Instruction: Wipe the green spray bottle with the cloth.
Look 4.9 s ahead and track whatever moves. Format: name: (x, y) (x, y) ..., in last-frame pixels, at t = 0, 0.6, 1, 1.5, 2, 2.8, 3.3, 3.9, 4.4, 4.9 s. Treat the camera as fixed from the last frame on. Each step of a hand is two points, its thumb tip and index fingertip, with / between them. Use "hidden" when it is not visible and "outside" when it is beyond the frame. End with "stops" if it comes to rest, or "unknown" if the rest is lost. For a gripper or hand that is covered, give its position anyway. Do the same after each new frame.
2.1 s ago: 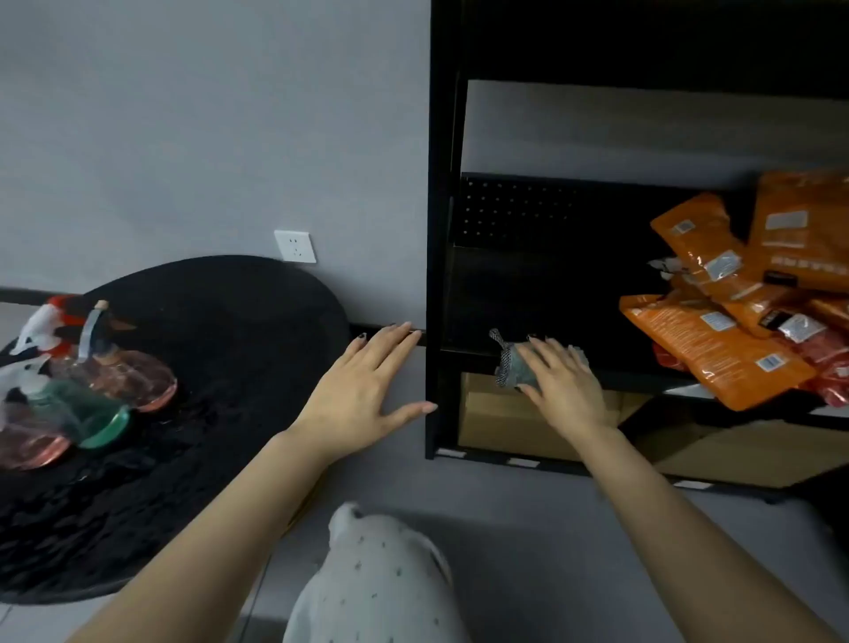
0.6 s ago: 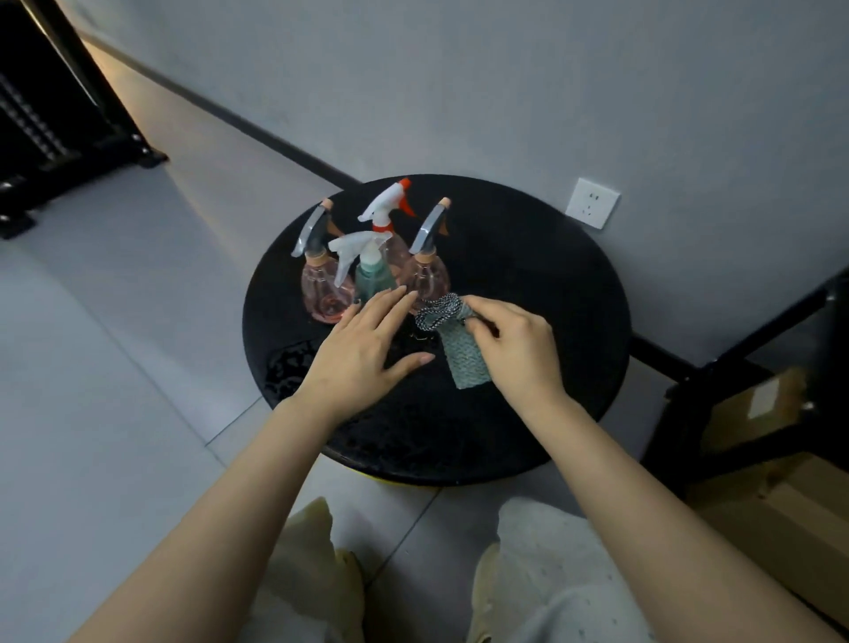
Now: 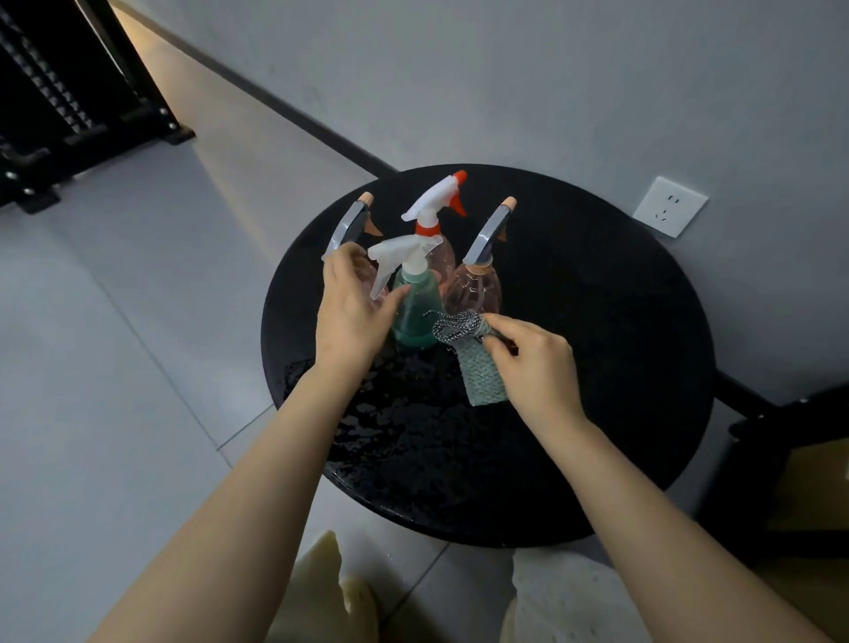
gray-green knitted cloth: (475, 357) (490, 370) (516, 365) (453, 322) (439, 412) (422, 364) (442, 427) (430, 394) (446, 414) (451, 425)
green spray bottle with white trigger: (417, 300) (414, 298) (406, 332) (438, 359) (423, 353) (437, 370) (437, 371) (432, 372) (441, 379) (435, 370)
left hand: (410, 284)/(368, 250) (414, 248)/(407, 249) (381, 234)/(387, 244) (405, 242)/(406, 269) (388, 245)/(396, 269) (403, 256)/(405, 278) (407, 260)/(415, 282) (401, 267)/(399, 288) (412, 270)/(417, 292) (405, 266)/(409, 290)
right hand: (487, 339)/(485, 312) (498, 347)/(498, 320) (534, 342)/(523, 318) (469, 310)/(457, 271) (468, 448)/(430, 429) (443, 382)/(413, 336) (458, 464)/(420, 449) (448, 415)/(415, 378) (471, 421)/(433, 386) (475, 436)/(436, 397)

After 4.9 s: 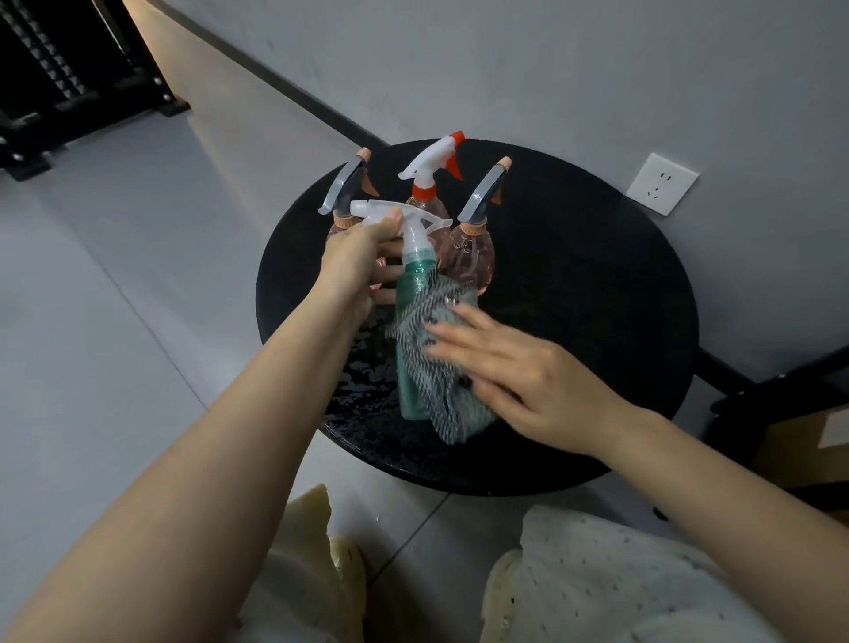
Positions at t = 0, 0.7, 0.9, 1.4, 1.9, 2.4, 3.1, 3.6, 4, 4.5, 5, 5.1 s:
gray-green knitted cloth: (442, 358) (440, 302) (456, 333) (447, 308) (484, 356) (512, 339) (481, 304) (440, 338) (426, 285) (453, 347) (434, 316) (439, 338)
green spray bottle with white trigger: (428, 322) (444, 329) (428, 314) (449, 329) (439, 315) (467, 332) (453, 307) (425, 298) (435, 314) (442, 305) (440, 316) (437, 314)
left hand: (401, 212)/(405, 234) (405, 216)/(412, 231) (384, 206)/(390, 225) (410, 213)/(420, 228) (396, 200)/(408, 214) (439, 208)/(453, 224) (465, 229)/(443, 236) (413, 220)/(418, 230) (415, 249)/(429, 239) (431, 229)/(439, 241) (426, 250)/(438, 247) (426, 238)/(436, 246)
right hand: (465, 369)/(429, 333) (454, 309)/(452, 250) (463, 363)/(463, 290) (468, 310)/(445, 257) (490, 384)/(480, 311) (471, 350)/(453, 309) (442, 327)/(481, 254) (469, 352)/(433, 316) (444, 284)/(424, 232) (510, 377)/(458, 347) (447, 363)/(424, 308) (453, 393)/(426, 349)

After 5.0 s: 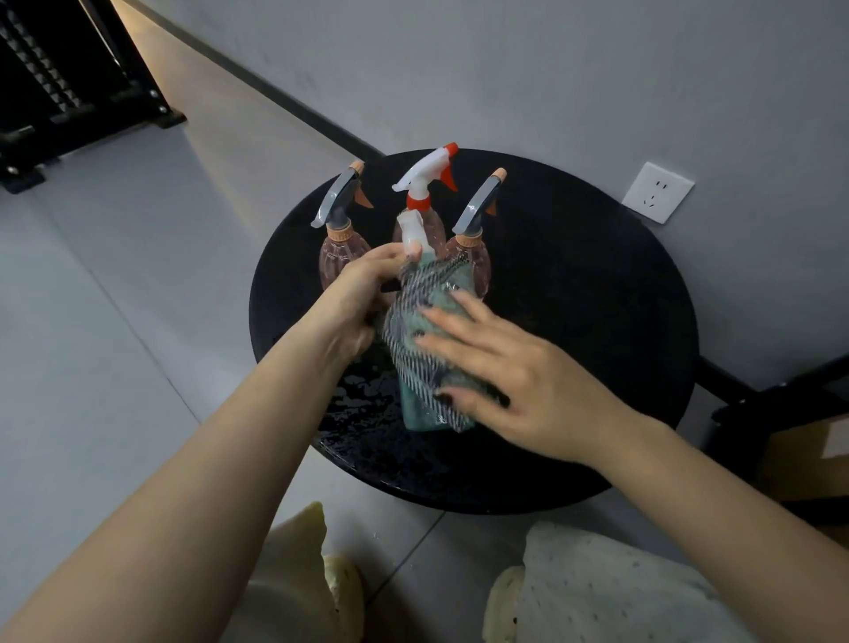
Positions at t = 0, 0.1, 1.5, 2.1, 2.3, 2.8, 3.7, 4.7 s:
gray-green knitted cloth: (428, 334) (433, 356) (444, 292) (443, 344) (430, 304) (450, 352) (507, 338) (446, 354)
green spray bottle with white trigger: (435, 331) (432, 329) (451, 341) (440, 332) (451, 347) (428, 327) (451, 324) (436, 316)
left hand: (420, 264)/(432, 261) (420, 252)/(430, 260) (435, 274)/(456, 261) (431, 259)/(444, 264) (429, 277)/(446, 267) (411, 249)/(415, 258) (429, 242)/(445, 243) (421, 245)/(428, 258)
right hand: (442, 382)/(418, 325) (449, 414)/(421, 367) (474, 305)/(453, 266) (446, 391)/(419, 375) (454, 325)/(429, 293) (484, 385)/(456, 345) (462, 390)/(456, 324) (483, 417)/(445, 384)

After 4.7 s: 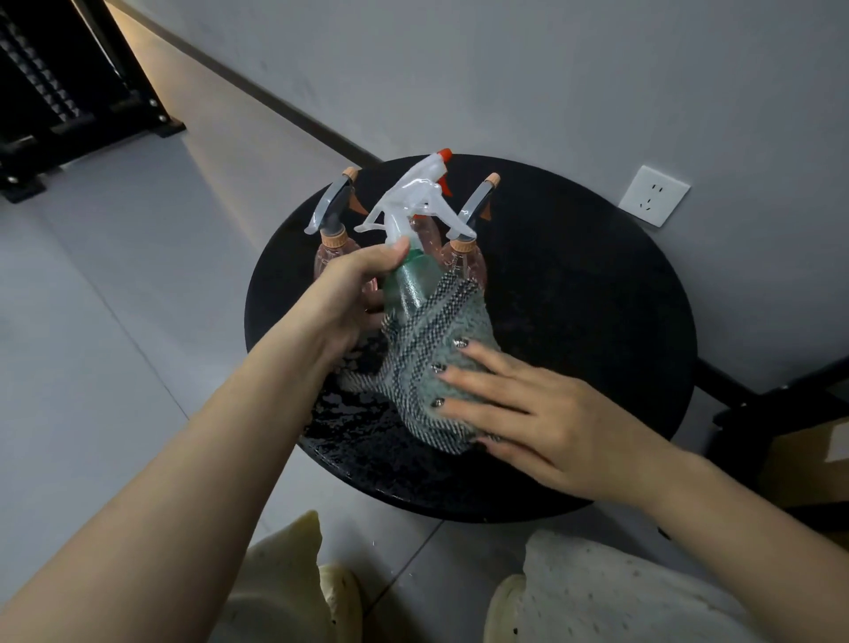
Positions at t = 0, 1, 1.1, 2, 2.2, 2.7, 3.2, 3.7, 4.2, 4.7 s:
gray-green knitted cloth: (438, 361) (450, 371) (447, 337) (454, 311) (443, 297) (490, 339) (489, 329) (437, 360) (438, 323) (439, 303)
green spray bottle with white trigger: (428, 322) (442, 324) (451, 331) (465, 338) (463, 338) (445, 311) (462, 303) (428, 308) (437, 320) (448, 330)
left hand: (413, 250)/(420, 264) (431, 257)/(447, 268) (442, 263)/(457, 272) (442, 277)/(470, 285) (445, 271)/(464, 295) (432, 238)/(449, 250) (466, 232)/(455, 244) (416, 232)/(427, 251) (422, 255)/(448, 261) (425, 267)/(454, 263)
right hand: (475, 425)/(437, 391) (491, 411)/(463, 370) (483, 373)/(458, 332) (472, 331)/(458, 279) (460, 308)/(453, 251) (462, 380)/(471, 319) (450, 372)/(483, 287) (459, 411)/(426, 355) (465, 364)/(435, 302) (464, 335)/(442, 274)

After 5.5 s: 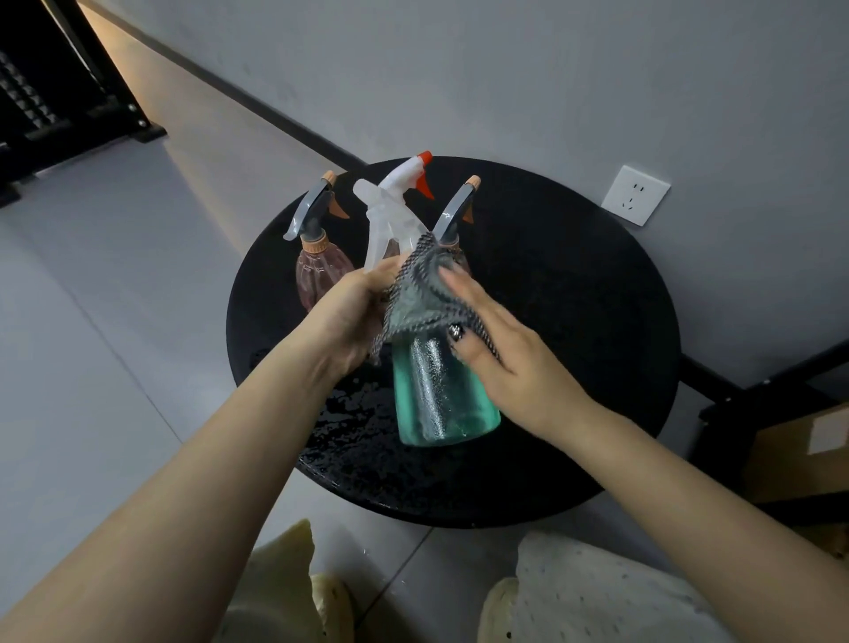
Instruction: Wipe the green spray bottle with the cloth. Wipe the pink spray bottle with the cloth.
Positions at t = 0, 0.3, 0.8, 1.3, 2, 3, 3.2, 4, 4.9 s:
gray-green knitted cloth: (424, 294) (474, 312) (450, 391) (537, 374) (588, 349) (471, 351) (468, 361) (499, 318) (408, 314)
green spray bottle with white trigger: (432, 345) (424, 321) (463, 302) (542, 284) (617, 278) (602, 281) stops
pink spray bottle with gray and peach trigger: (452, 253) (452, 253) (452, 253) (452, 253) (452, 253) (471, 247) (468, 244) (379, 262) (384, 298)
left hand: (416, 279)/(440, 270) (401, 248)/(425, 243) (447, 232)/(459, 227) (546, 235)/(540, 219) (639, 253)/(630, 234) (460, 255)/(445, 236) (459, 251)/(451, 232) (390, 229)/(386, 224) (397, 265)/(409, 263)
right hand: (447, 330)/(436, 266) (451, 346)/(434, 319) (506, 338)/(454, 351) (558, 350)/(531, 354) (607, 328)/(586, 327) (492, 352)/(470, 309) (488, 355)/(463, 318) (505, 291)/(479, 268) (415, 360)/(388, 316)

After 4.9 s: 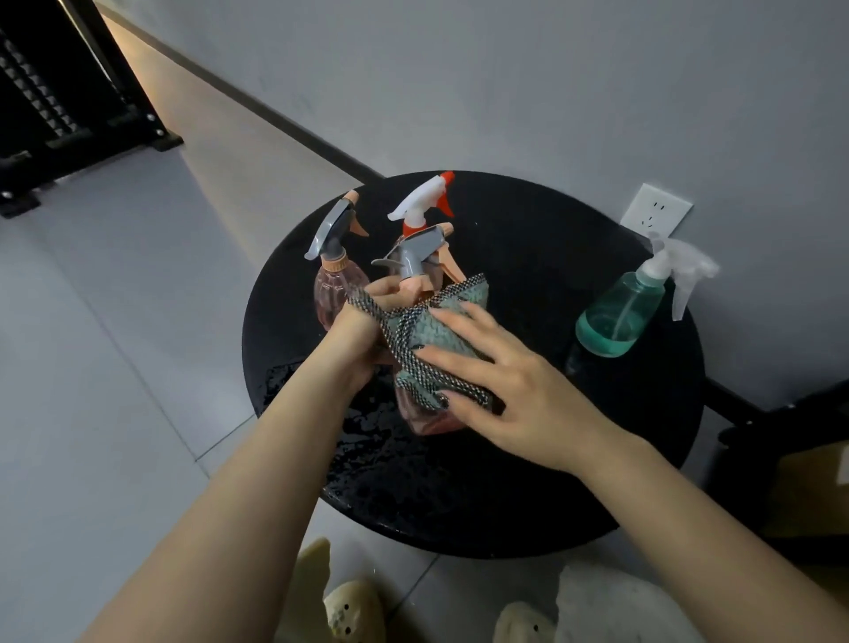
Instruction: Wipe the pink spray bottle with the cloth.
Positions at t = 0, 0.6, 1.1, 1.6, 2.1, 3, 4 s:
gray-green knitted cloth: (435, 342) (451, 323) (451, 370) (470, 318) (455, 389) (452, 367) (452, 367)
pink spray bottle with gray and peach trigger: (427, 345) (461, 370) (439, 350) (468, 379) (449, 354) stops
left hand: (420, 289)/(432, 285) (441, 306)/(458, 306) (430, 293)/(444, 297) (450, 321)/(469, 308) (436, 300)/(450, 299) (431, 302)/(444, 306) (436, 298)/(449, 298)
right hand: (442, 391)/(413, 343) (462, 336)/(442, 293) (466, 424)/(438, 381) (477, 332)/(461, 289) (460, 452)/(430, 428) (468, 408)/(438, 367) (468, 412)/(437, 372)

